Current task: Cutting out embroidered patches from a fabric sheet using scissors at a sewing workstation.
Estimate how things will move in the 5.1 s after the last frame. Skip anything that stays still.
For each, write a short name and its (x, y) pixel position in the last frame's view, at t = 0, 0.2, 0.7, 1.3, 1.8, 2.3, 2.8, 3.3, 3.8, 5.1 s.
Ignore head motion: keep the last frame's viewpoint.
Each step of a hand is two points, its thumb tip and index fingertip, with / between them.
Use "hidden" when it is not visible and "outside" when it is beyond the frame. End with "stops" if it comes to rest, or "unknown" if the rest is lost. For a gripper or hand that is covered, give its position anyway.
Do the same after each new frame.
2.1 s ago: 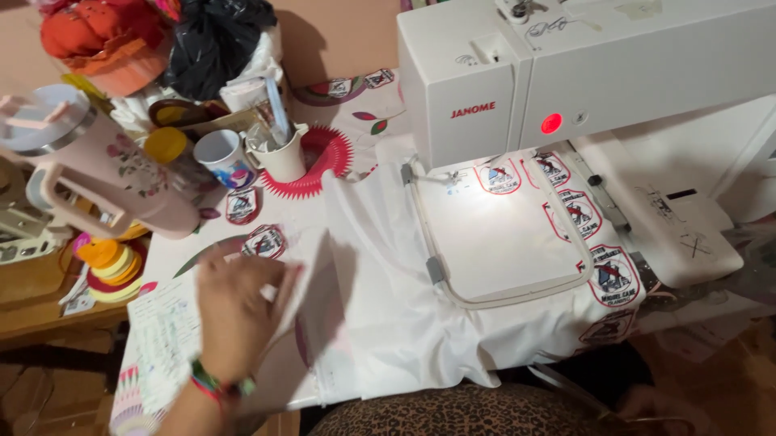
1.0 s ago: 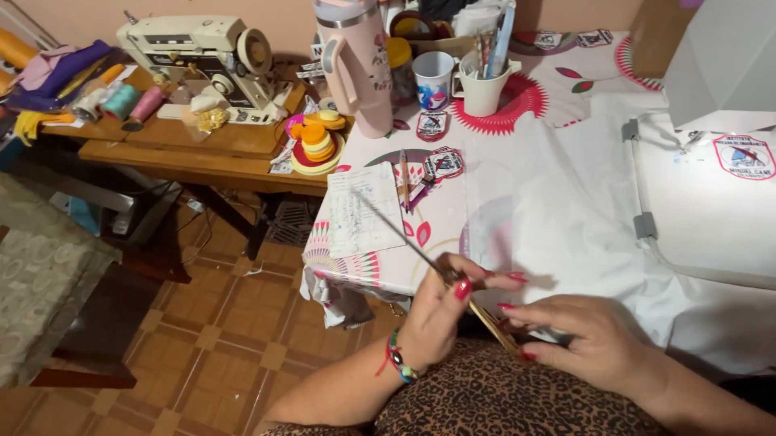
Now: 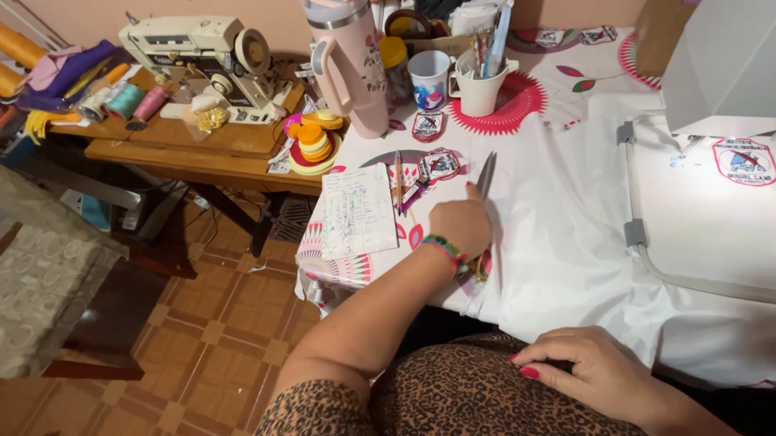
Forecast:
embroidered shield patch: (440, 163) (440, 163) (440, 163) (440, 163) (445, 165) (423, 152) (390, 243) (413, 250) (452, 259) (397, 249)
purple lighter: (412, 196) (412, 196) (412, 196) (412, 196) (412, 196) (412, 196) (411, 214) (483, 244) (490, 248) (459, 285)
wooden pencil: (399, 182) (399, 182) (399, 166) (390, 157) (384, 152) stops
left hand: (473, 220)/(468, 186) (492, 205)/(486, 178) (410, 180)/(397, 173) (374, 158)/(381, 152) (433, 170)/(417, 165) (412, 151)/(402, 145) (372, 234)/(373, 225) (416, 258)/(391, 228) (455, 266)/(432, 237) (395, 247)/(405, 256)
right hand: (529, 370)/(514, 366) (524, 373)/(509, 368) (518, 358)/(499, 351) (477, 338)/(461, 328) (478, 330)/(464, 322) (441, 264)/(437, 266) (416, 214)/(409, 199) (474, 260)/(472, 240) (481, 249)/(479, 236) (452, 263)/(444, 281)

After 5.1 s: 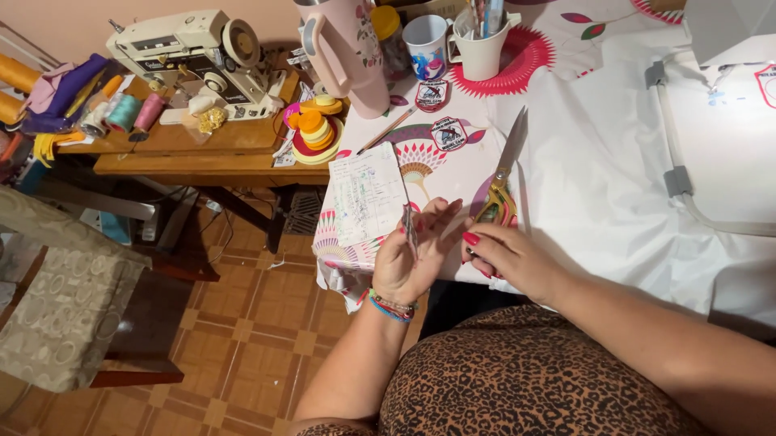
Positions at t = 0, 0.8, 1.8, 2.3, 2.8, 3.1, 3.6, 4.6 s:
embroidered shield patch: (410, 228) (415, 222) (429, 223) (435, 208) (463, 211) (467, 212) stops
purple lighter: (478, 257) (466, 264) (454, 259) (493, 243) (488, 238) stops
left hand: (408, 226)/(419, 234) (414, 215)/(429, 227) (430, 219)/(443, 228) (412, 210)/(419, 204) (447, 225)/(449, 211) (451, 227)/(455, 211) (452, 229)/(456, 215) (447, 239)/(458, 213)
right hand: (468, 235)/(461, 255) (456, 243)/(453, 262) (448, 235)/(447, 245) (491, 220)/(484, 230) (481, 211)/(475, 222) (479, 215)/(477, 221) (481, 216)/(480, 219) (480, 215)/(474, 217)

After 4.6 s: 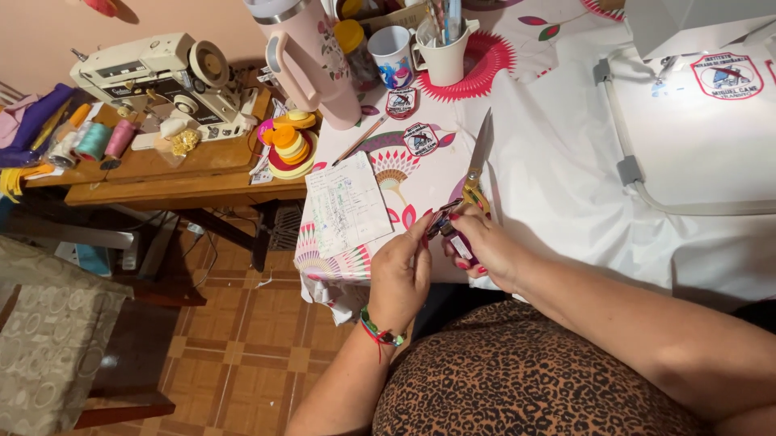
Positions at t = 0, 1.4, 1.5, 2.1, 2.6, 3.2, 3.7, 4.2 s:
right hand: (452, 219)/(447, 221) (457, 210)/(451, 214) (459, 210)/(453, 213) (436, 221)/(433, 229) (444, 221)/(439, 225) (443, 225)/(443, 231) (441, 230)/(441, 234) (446, 226)/(445, 233)

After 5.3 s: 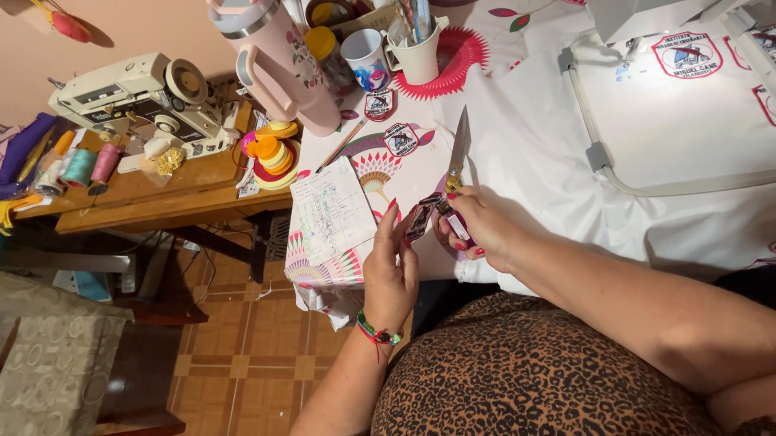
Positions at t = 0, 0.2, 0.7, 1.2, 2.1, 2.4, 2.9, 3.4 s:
purple lighter: (456, 224) (457, 223) (446, 229) (470, 204) (459, 234) (466, 219) (468, 227) (460, 252)
left hand: (405, 246)/(393, 203) (404, 246)/(392, 202) (397, 238)/(381, 197) (412, 237)/(405, 209) (418, 219)/(403, 224) (424, 224)/(414, 221) (422, 220)/(441, 180) (413, 212)/(434, 177)
right hand: (448, 195)/(444, 202) (448, 194)/(445, 201) (439, 199)/(438, 211) (426, 222)/(445, 212) (448, 195)/(443, 225) (434, 230)/(450, 227) (442, 232)/(457, 238) (441, 220)/(437, 238)

